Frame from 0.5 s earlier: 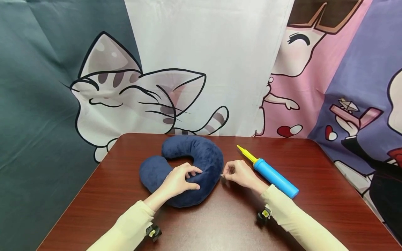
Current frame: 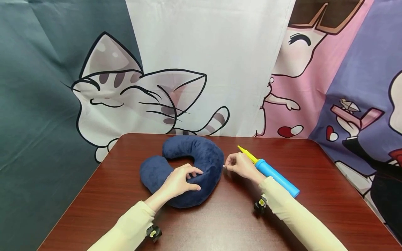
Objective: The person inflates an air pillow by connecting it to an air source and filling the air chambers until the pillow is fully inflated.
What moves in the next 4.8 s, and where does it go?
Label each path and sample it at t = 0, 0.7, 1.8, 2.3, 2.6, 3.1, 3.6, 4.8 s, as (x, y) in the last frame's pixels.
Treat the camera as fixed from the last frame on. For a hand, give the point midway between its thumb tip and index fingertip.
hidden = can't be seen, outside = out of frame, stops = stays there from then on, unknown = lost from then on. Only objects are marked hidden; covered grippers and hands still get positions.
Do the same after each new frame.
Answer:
left hand: (201, 182) (201, 182) (201, 184) (201, 185) (201, 185) (198, 181) (179, 166) (169, 155)
right hand: (226, 168) (224, 158) (221, 149) (219, 149) (220, 149) (222, 147) (212, 157) (204, 180)

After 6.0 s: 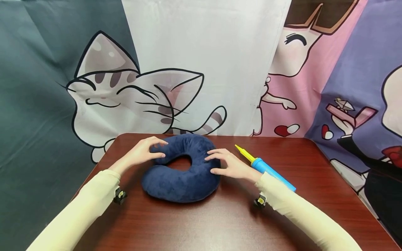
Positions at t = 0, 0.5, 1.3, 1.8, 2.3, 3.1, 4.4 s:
navy blue U-shaped neck pillow: (202, 163) (201, 162) (200, 160) (197, 156) (196, 156) (195, 156) (190, 149)
left hand: (165, 150) (167, 145) (168, 141) (169, 141) (170, 140) (171, 146) (168, 151)
right hand: (208, 167) (194, 179) (197, 184) (206, 180) (206, 177) (213, 171) (221, 162)

